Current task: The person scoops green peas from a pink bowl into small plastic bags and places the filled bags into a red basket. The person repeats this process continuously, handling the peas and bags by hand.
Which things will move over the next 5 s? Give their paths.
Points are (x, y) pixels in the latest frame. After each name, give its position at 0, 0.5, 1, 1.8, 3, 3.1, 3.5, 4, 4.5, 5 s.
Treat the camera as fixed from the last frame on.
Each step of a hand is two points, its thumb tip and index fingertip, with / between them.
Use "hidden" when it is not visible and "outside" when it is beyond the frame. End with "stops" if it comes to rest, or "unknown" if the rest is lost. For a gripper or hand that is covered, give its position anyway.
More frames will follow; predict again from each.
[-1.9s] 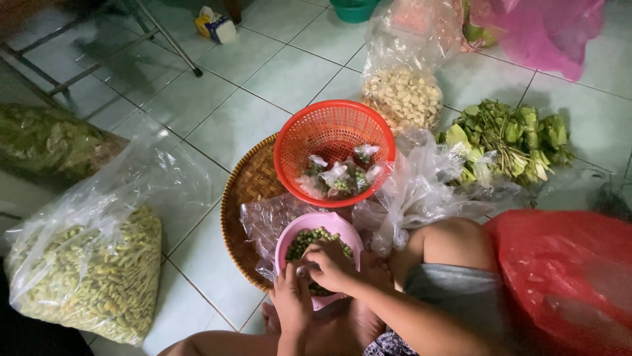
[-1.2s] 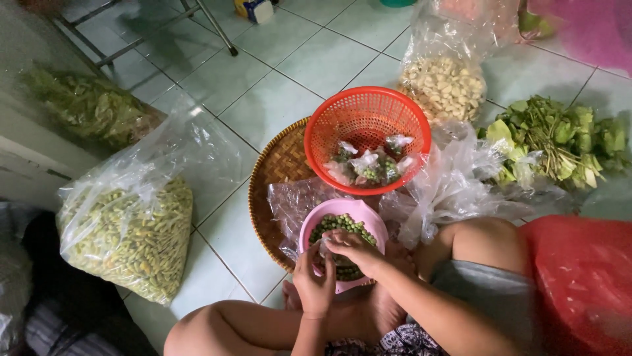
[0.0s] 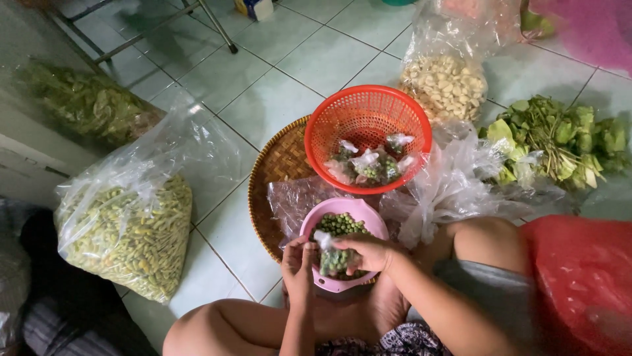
small knotted plastic bag of peas: (334, 257) (387, 157) stops
small clear plastic bag: hidden hidden (423, 213) (318, 250) (296, 226) (295, 225) (304, 238) (323, 240) (328, 248) (337, 246)
left hand: (308, 244)/(310, 241) (292, 246)/(295, 243) (294, 248)/(297, 244) (294, 246)/(293, 254) (302, 251)/(302, 251) (304, 253)/(304, 252) (326, 249)/(326, 249) (322, 254)/(322, 251) (322, 255)/(321, 251) (335, 256)/(329, 250)
right hand: (335, 244)/(322, 245) (413, 167)/(402, 155) (427, 204)/(430, 206) (345, 251)/(344, 250) (326, 254)/(326, 252) (325, 257)/(332, 255) (333, 240)/(344, 238) (334, 248)/(333, 235) (332, 243)/(332, 236) (336, 238)/(337, 232)

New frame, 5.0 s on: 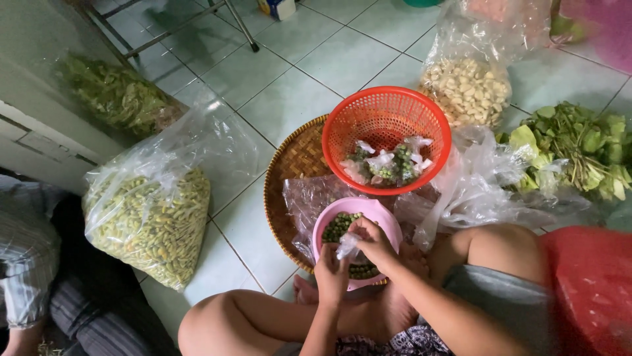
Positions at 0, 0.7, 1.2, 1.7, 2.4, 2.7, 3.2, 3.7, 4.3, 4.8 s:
small clear plastic bag: (348, 246) (342, 230) (337, 250) (314, 233) (333, 239) (344, 242) (339, 244) (335, 238) (336, 238) (339, 247)
left hand: (345, 256)/(339, 250) (341, 252)/(337, 243) (323, 260)/(329, 252) (316, 248)/(317, 244) (333, 261)/(339, 251) (345, 262)/(350, 254) (353, 263)/(354, 253) (339, 255)/(343, 249) (342, 252)/(344, 250) (353, 260)/(358, 256)
right hand: (347, 238)/(349, 233) (352, 240)/(344, 236) (347, 243)/(340, 239) (359, 245)/(354, 237) (368, 251)/(357, 255) (356, 230)/(351, 232) (358, 248)/(348, 256) (368, 248)/(357, 223) (359, 244)/(355, 236) (346, 242)/(337, 239)

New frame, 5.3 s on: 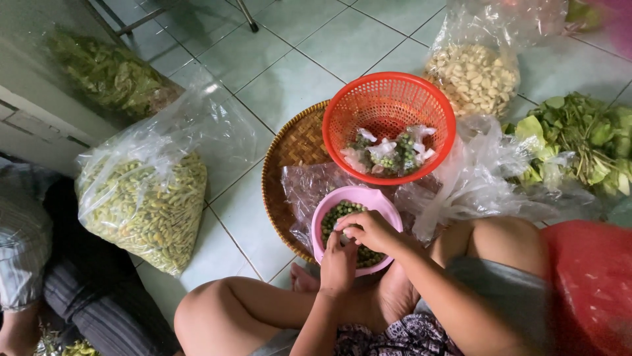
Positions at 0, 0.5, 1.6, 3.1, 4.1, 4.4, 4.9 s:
small clear plastic bag: (345, 234) (343, 227) (371, 230) (289, 212) stops
bunch of empty clear plastic bags: (468, 177) (468, 177) (468, 177) (445, 210) (457, 189) (458, 188) (464, 188)
left hand: (354, 247)/(356, 245) (346, 241)/(350, 234) (347, 256)/(350, 245) (348, 242)/(338, 223) (340, 238)/(339, 238) (327, 236)/(326, 241) (322, 239)/(324, 236)
right hand: (346, 230)/(337, 230) (363, 216)/(349, 211) (423, 201)/(417, 197) (374, 219)/(378, 223) (426, 213)/(429, 195) (382, 213)/(391, 196) (346, 234)/(347, 232)

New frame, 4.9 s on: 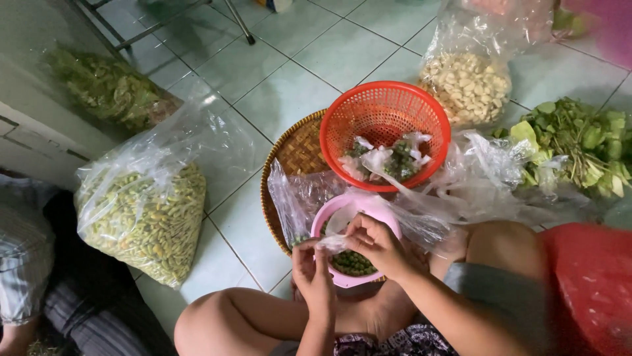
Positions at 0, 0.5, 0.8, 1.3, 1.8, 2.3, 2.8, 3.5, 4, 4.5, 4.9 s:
small clear plastic bag: (336, 235) (342, 235) (327, 236) (334, 239) (345, 247) (328, 242) (339, 236) (332, 237) (344, 238) (338, 240) (340, 243)
left hand: (321, 247)/(323, 245) (344, 257)/(339, 251) (331, 251)/(327, 247) (334, 249)/(333, 248) (345, 257)/(341, 248) (323, 247)/(319, 247) (344, 259)/(345, 252) (326, 249)/(335, 235) (345, 260)/(353, 247) (348, 256)/(351, 242) (348, 258)/(355, 247)
right hand: (344, 241)/(346, 240) (349, 234)/(354, 231) (341, 242)/(340, 234) (349, 244)/(348, 236) (352, 241)/(352, 232) (340, 246)/(333, 247) (353, 236)/(348, 229) (358, 267)/(356, 249) (350, 227)/(351, 225) (345, 239)/(341, 237) (364, 241)/(346, 247)

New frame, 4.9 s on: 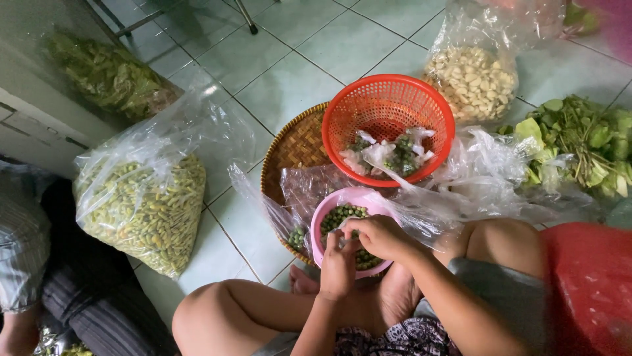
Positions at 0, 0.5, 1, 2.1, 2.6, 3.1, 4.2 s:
small clear plastic bag: (342, 235) (345, 227) (335, 224) (343, 223) (337, 215) (293, 201) (305, 188)
small clear plastic bag: hidden hidden hidden hidden hidden (376, 198) (357, 210)
left hand: (349, 251)/(356, 240) (344, 245)/(352, 235) (327, 236)/(331, 225) (349, 242)/(350, 237) (333, 215)/(334, 214) (310, 221)/(291, 204) (348, 239)/(343, 235)
right hand: (366, 234)/(348, 239) (353, 223)/(354, 217) (360, 238)/(366, 239) (349, 234)/(339, 231) (374, 225)/(366, 216) (396, 213)/(394, 205) (344, 226)/(349, 225)

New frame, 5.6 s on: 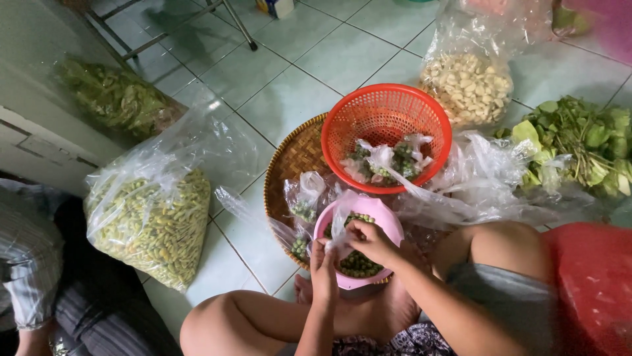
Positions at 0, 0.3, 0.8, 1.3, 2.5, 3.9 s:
small clear plastic bag: (340, 223) (337, 228) (334, 236) (335, 244) (329, 236) (339, 233)
left hand: (336, 247)/(333, 247) (332, 245)/(333, 239) (330, 248)/(327, 254) (326, 249)/(321, 249) (330, 252)/(332, 240) (344, 256)/(346, 240)
right hand: (347, 243)/(345, 237) (343, 245)/(345, 234) (343, 245)/(344, 238) (346, 251)/(341, 246) (353, 263)/(353, 234) (359, 242)/(348, 251)

